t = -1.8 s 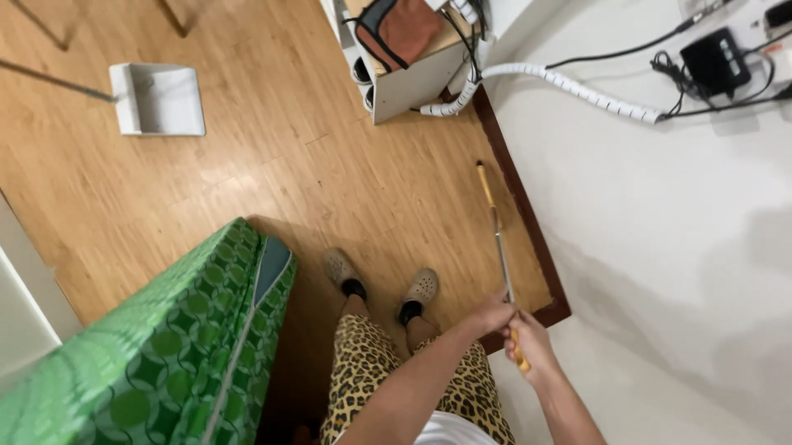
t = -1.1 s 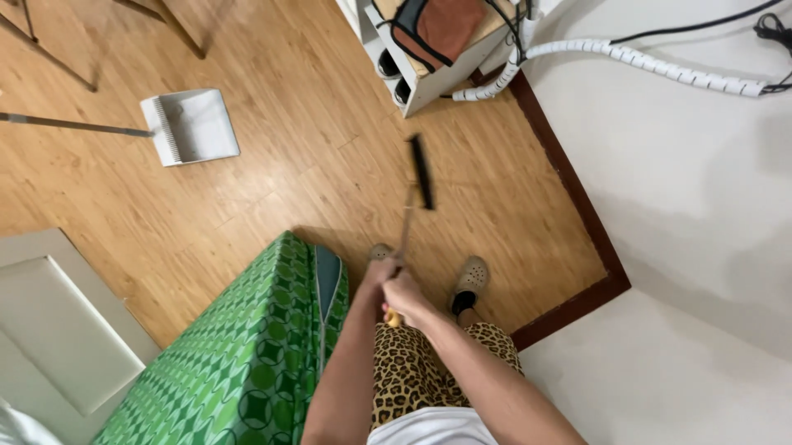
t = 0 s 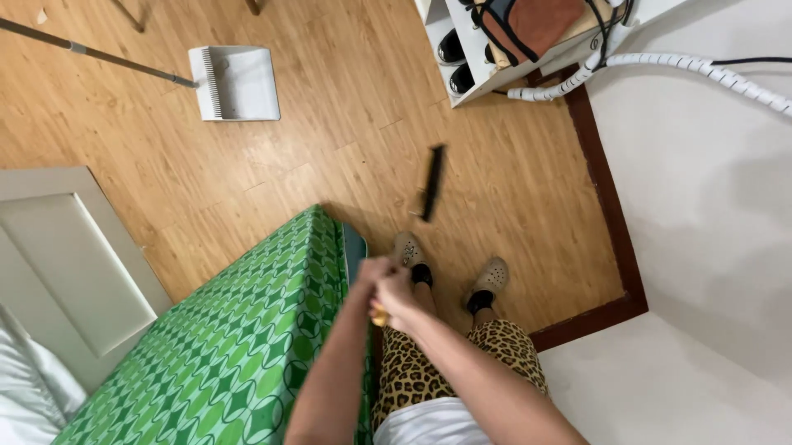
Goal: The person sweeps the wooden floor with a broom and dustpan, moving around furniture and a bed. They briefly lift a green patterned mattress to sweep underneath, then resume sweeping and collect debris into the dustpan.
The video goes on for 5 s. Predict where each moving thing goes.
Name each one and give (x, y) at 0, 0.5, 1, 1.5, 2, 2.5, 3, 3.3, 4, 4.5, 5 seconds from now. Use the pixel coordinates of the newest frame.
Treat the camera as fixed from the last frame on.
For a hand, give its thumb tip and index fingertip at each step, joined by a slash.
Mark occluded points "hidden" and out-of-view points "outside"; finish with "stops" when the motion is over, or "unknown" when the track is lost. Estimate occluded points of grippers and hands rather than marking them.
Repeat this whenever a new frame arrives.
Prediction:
yellow broom with black bristles: (415, 229) (368, 195) (393, 166) (401, 116) (326, 145) (316, 69) outside outside outside outside outside
left hand: (397, 268)/(396, 267) (375, 232)/(383, 230) (398, 208)/(403, 208) (424, 166)/(425, 161) (342, 186)/(350, 188) (348, 95)/(338, 94) outside outside outside outside (618, 91)/(604, 89)
right hand: (379, 274)/(370, 281) (378, 256)/(377, 240) (387, 214)/(389, 209) (410, 178)/(411, 173) (326, 190)/(335, 186) (339, 110)/(347, 102) outside outside outside outside (661, 172)/(683, 171)

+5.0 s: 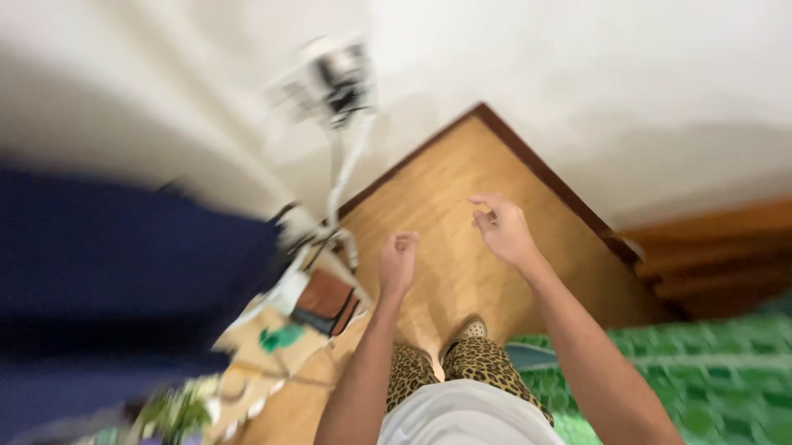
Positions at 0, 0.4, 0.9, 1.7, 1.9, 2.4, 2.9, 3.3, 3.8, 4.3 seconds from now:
left hand: (416, 236)/(411, 239) (561, 220)/(547, 223) (724, 218)/(698, 221) outside outside outside outside outside outside outside
right hand: (476, 214)/(471, 201) (731, 223)/(735, 201) outside outside outside outside outside outside outside outside

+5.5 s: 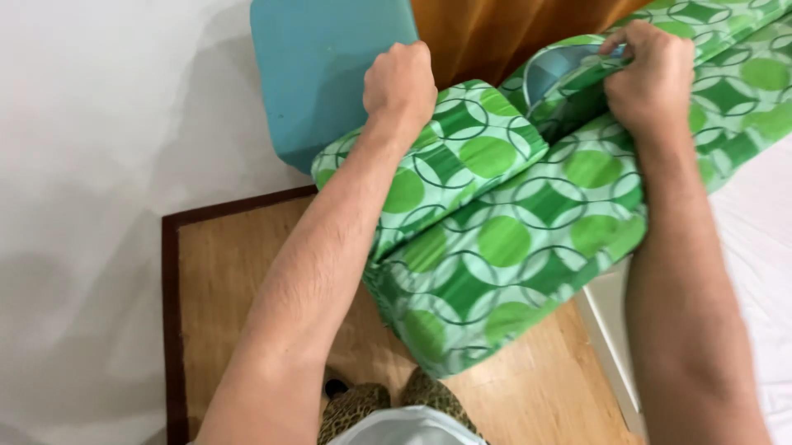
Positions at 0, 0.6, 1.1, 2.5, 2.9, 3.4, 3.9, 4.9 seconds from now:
teal foam wedge: (328, 74) (402, 62) (409, 45) (57, 126) (108, 133) (213, 165) (85, 156) (68, 192)
left hand: (413, 77)/(419, 72) (467, 75)/(475, 66) (462, 87)/(472, 85) outside outside outside outside outside
right hand: (630, 76)/(609, 59) (623, 80)/(600, 56) (487, 80)/(463, 43) (39, 176)/(41, 168) (49, 185)/(45, 177) (68, 180)/(58, 168) (65, 199)/(60, 191) (267, 186)/(198, 164)

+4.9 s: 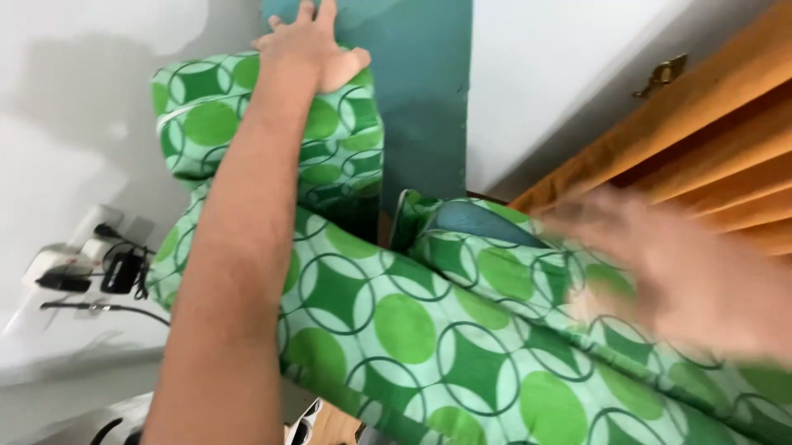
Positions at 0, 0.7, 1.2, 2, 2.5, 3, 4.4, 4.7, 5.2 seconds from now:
green patterned folding mattress: (433, 321) (433, 321) (433, 321) (510, 400) (509, 379) (564, 404) (524, 378) (510, 363) (524, 371)
teal foam wedge: (415, 87) (506, 147) (506, 147) (506, 147) (506, 147) (506, 147) hidden hidden hidden
left hand: (363, 58)/outside (551, 334)/(558, 211) outside/(640, 441) (559, 429)/(597, 332) outside outside outside outside outside
right hand: (575, 305)/(547, 220) (527, 276)/(494, 226) (578, 290)/(545, 230) outside outside outside (710, 417)/(684, 389) (691, 380)/(667, 359) (662, 356)/(641, 344)

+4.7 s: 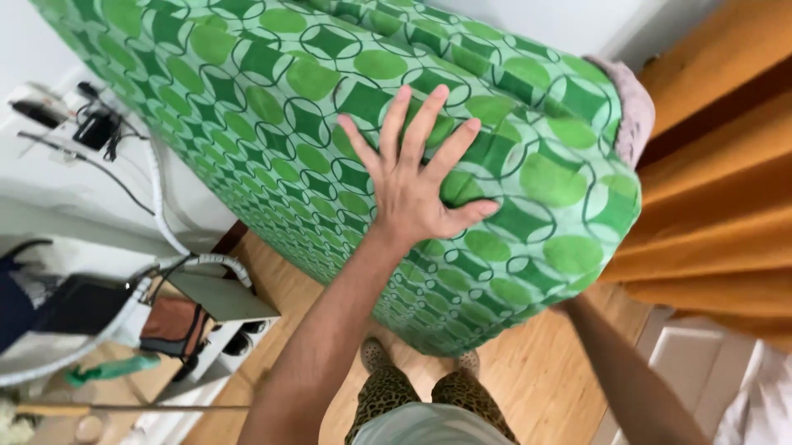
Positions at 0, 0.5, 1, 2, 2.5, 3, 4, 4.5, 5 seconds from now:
green patterned folding mattress: (384, 167) (406, 178) (383, 164) (480, 155) (425, 156) (422, 137) (441, 119) (441, 128) (381, 164)
mauve fitted sheet: (631, 111) (631, 111) (526, 256) (636, 88) outside outside outside outside (637, 22)
left hand: (501, 204)/(477, 122) (525, 203)/(484, 145) (554, 179)/(568, 146) (588, 153)/(585, 70) (540, 112)/(577, 31) (498, 123)/(462, 52) (566, 99)/(556, 29) (545, 101)/outside (525, 91)/(493, 12)
right hand: (573, 217)/(558, 210) (551, 204)/(538, 202) (531, 161)/(520, 164) outside (568, 28)/outside (547, 126)/(548, 90) (599, 77)/outside outside outside/(628, 60)

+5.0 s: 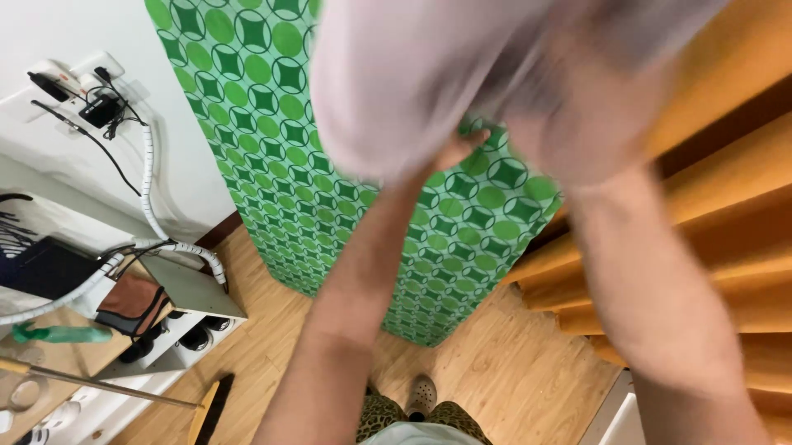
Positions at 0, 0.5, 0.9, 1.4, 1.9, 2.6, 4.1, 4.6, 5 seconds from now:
yellow broom with black bristles: (109, 387) (109, 387) (109, 387) (109, 387) (109, 387) (109, 387) (164, 417) (211, 427) (254, 408)
mauve fitted sheet: (464, 74) (494, 107) (495, 96) (435, 134) stops
left hand: (471, 137)/(446, 69) (374, 119)/(371, 106) (448, 166)/(410, 91) (286, 248)/(233, 219) (58, 405)/outside outside outside outside outside
right hand: (522, 55)/(490, 107) (457, 207)/(463, 185) (449, 149)/(453, 120) (294, 237)/(276, 219) (55, 394)/(38, 383) (0, 369)/outside (166, 405)/(172, 396) (222, 402)/(233, 394) (277, 387)/(295, 382)

